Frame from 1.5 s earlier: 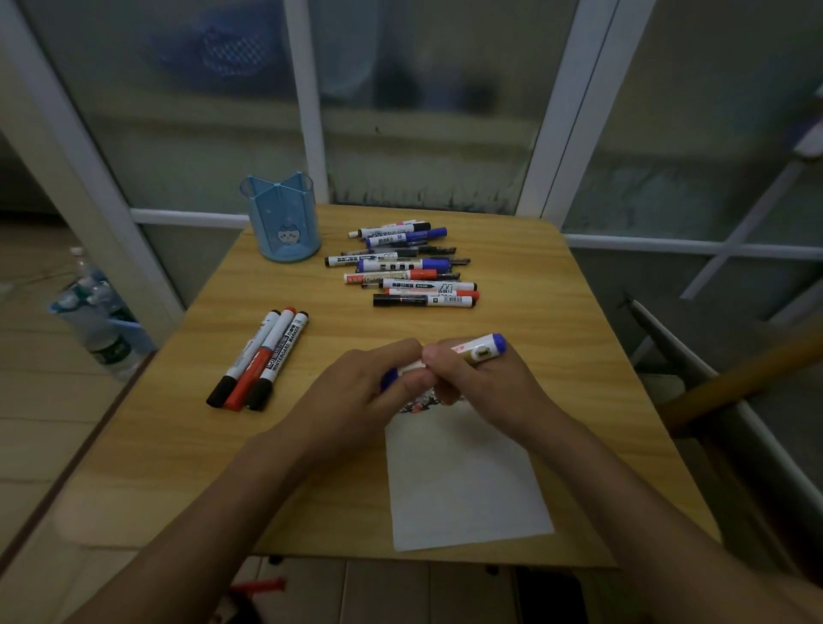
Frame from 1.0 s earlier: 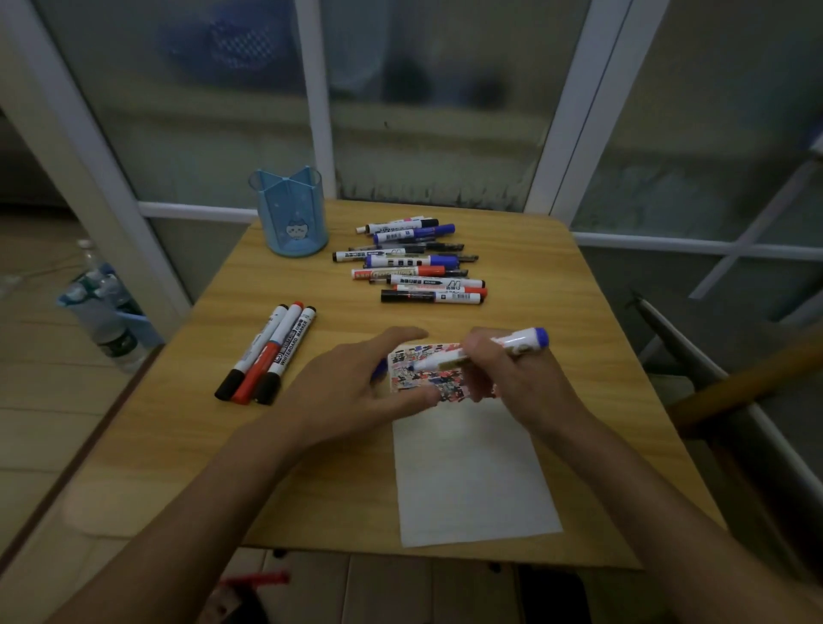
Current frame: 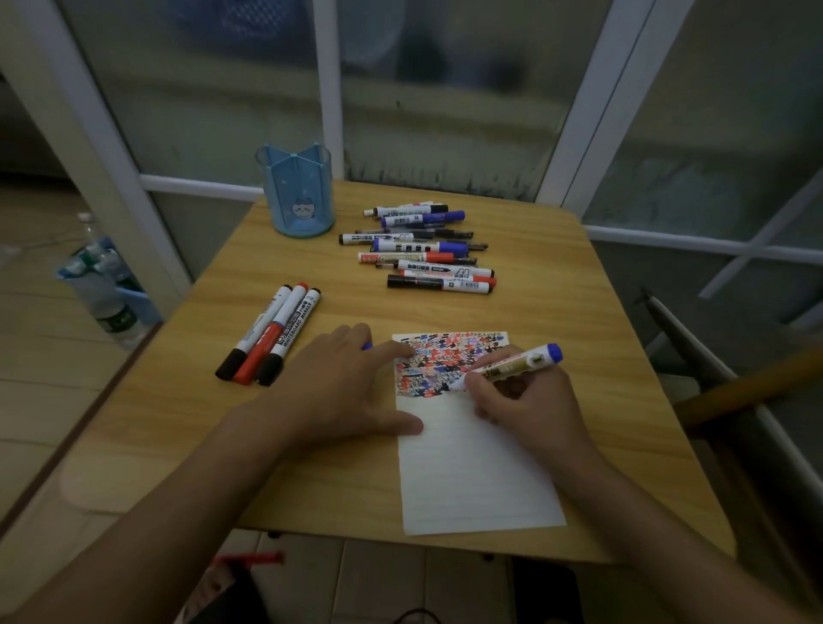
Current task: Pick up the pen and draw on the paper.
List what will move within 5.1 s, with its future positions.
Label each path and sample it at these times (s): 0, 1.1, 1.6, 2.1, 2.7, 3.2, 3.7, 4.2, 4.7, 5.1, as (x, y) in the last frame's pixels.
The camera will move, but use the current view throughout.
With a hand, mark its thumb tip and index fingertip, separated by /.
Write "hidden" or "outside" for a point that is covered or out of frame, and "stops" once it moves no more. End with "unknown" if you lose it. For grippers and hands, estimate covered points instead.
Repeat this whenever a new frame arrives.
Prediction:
white marker with blue cap: (502, 369) (505, 370) (505, 371) (520, 358) (496, 343) (470, 351) (463, 348) (467, 346) (453, 330) (374, 325)
left hand: (427, 422)/(421, 340) (426, 421)/(422, 341) (426, 422)/(421, 340) (425, 416)/(422, 324) (402, 358)/(430, 281) (416, 366)/(438, 309) (414, 363)/(423, 334) (423, 369)/(431, 351) (444, 370)/(435, 352) (380, 339)/(400, 277)
right hand: (470, 378)/(472, 374) (470, 375)/(474, 377) (469, 381)/(474, 382) (484, 362)/(487, 357) (487, 342)/(484, 339) (464, 355)/(462, 343) (455, 353)/(454, 344) (450, 352)/(442, 343) (438, 324)/(430, 344) (479, 303)/(471, 280)

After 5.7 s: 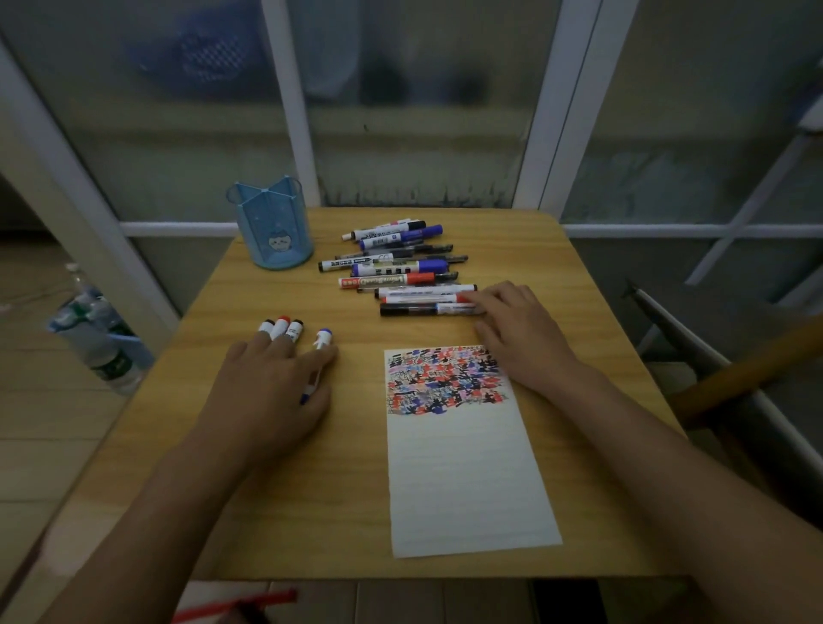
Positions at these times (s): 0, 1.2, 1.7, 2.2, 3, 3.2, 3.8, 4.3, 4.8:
white marker with blue cap: (314, 365) hidden (288, 377) stops
black and white marker with barcode: (432, 309) (427, 331) (455, 354) (479, 374) (494, 372) (501, 380) (506, 381) stops
left hand: (333, 373)/(338, 326) (329, 361)/(332, 313) (416, 362)/(418, 350) (449, 389)/(473, 386) (453, 411)/(438, 360) (433, 428)/(427, 353) (435, 442)/(416, 361) stops
right hand: (476, 318)/(464, 287) (479, 325)/(465, 316) (457, 336)/(452, 345) (441, 352)/(439, 391) (472, 347)/(465, 383) (486, 356)/(469, 374) (468, 395)/(468, 387) (471, 393)/(472, 389) (472, 395)/(475, 391)

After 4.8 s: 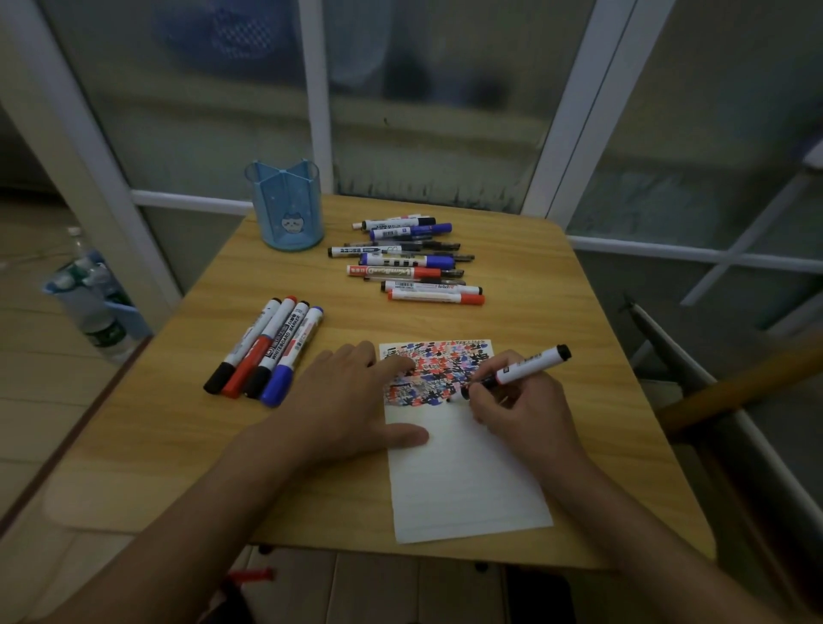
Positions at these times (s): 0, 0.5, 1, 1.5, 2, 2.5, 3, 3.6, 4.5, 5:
black and white marker with barcode: (509, 373) (508, 376) (509, 375) (514, 368) (509, 330) (498, 327) (473, 340) (466, 339) (204, 297) outside
left hand: (432, 427)/(419, 351) (432, 428)/(419, 350) (432, 428)/(419, 351) (432, 427)/(420, 347) (400, 343)/(413, 281) (426, 360)/(436, 287) (430, 366)/(444, 309) (417, 351)/(420, 333) (170, 371)/(188, 311) outside
right hand: (469, 388)/(473, 384) (468, 389)/(473, 386) (468, 389)/(473, 387) (476, 380)/(482, 381) (504, 320)/(480, 321) (495, 313)/(493, 328) (471, 326)/(471, 336) (465, 334)/(462, 339) (184, 301)/(188, 297) (202, 358)/(171, 362)

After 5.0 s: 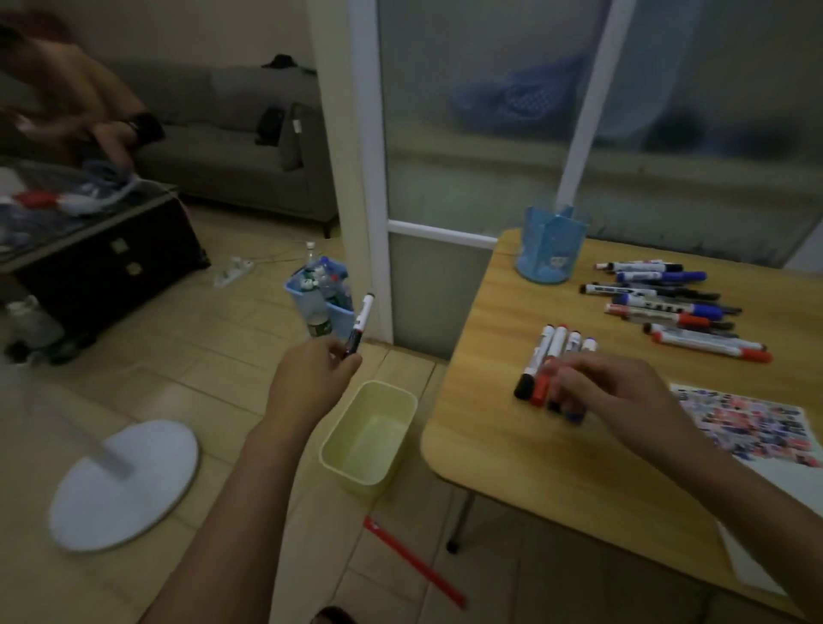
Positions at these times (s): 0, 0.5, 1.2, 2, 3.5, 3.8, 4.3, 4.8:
black and white marker with barcode: (359, 325) (357, 389) hidden hidden hidden hidden hidden hidden
slim white marker with red cap: (709, 346) (709, 346) (709, 346) (711, 352) (769, 389) (782, 390) (807, 390) (822, 404)
left hand: (359, 354)/(350, 358) (365, 391)/(342, 384) (564, 325)/(568, 310) (756, 490)/(728, 396) (765, 395)/(780, 382) (789, 396)/(815, 387) outside/(803, 406) outside/(811, 398)

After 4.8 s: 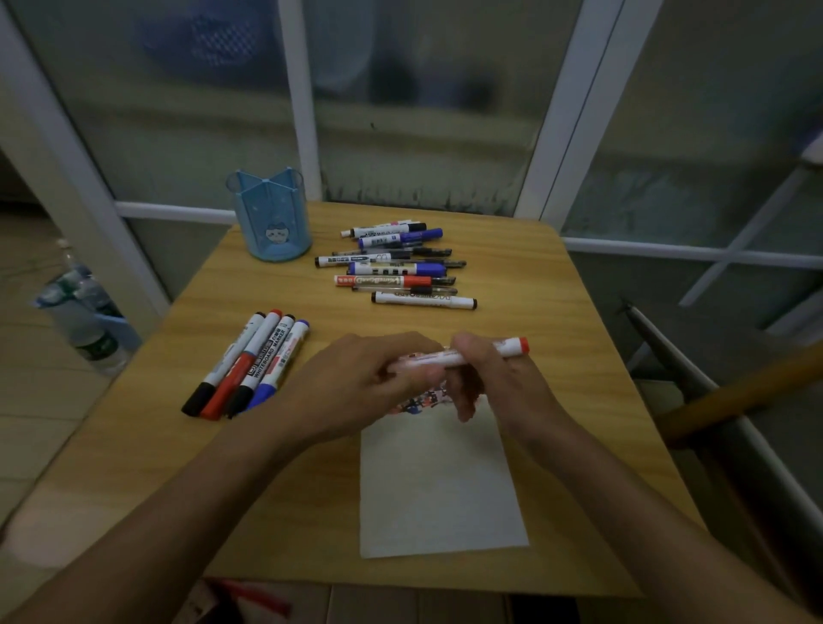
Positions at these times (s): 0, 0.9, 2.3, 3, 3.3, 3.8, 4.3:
slim white marker with red cap: (460, 356) (470, 373) (464, 379) (481, 367) (485, 365) (470, 360) (456, 358)
left hand: (448, 371)/(452, 353) (401, 454)/(397, 359) (400, 452)/(396, 358) (392, 413)/(390, 338) (346, 380)/(400, 299) (376, 370)/(392, 345) (392, 374)/(402, 349)
right hand: (459, 332)/(448, 384) (436, 395)/(433, 390) (430, 401)/(432, 399) (444, 378)/(451, 368) (451, 373)/(454, 362) (451, 366)/(453, 358) (458, 360)/(449, 354)

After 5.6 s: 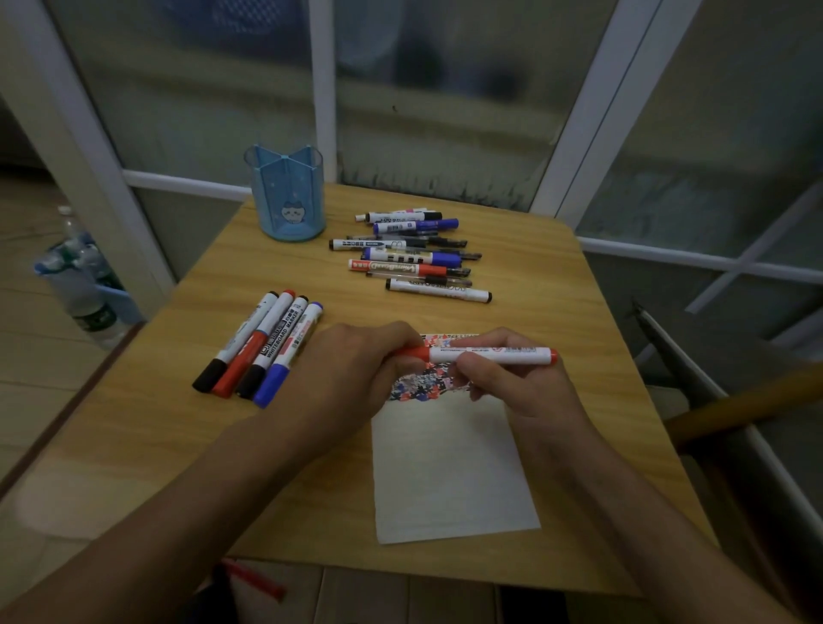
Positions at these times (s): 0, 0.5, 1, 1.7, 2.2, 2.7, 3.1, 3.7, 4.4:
slim white marker with red cap: (476, 355) (487, 357) (459, 345) (336, 347) (331, 348) (324, 350) (317, 352) stops
slim white marker with black ends: (438, 289) (438, 289) (438, 289) (438, 289) (438, 289) (448, 300) (398, 294) (481, 355) (517, 350)
left hand: (421, 349)/(429, 327) (423, 358)/(431, 346) (448, 390)/(447, 345) (351, 337)/(350, 325) (327, 338)/(330, 320) (404, 371)/(401, 335) (436, 325)/(441, 315) (460, 368)/(475, 358) (452, 398)/(446, 322)
right hand: (465, 359)/(456, 352) (458, 367)/(451, 353) (429, 351)/(426, 366) (442, 326)/(434, 352) (470, 318)/(463, 287) (481, 310)/(477, 295) (436, 336)/(428, 327) (456, 327)/(464, 387) (499, 320)/(482, 368)

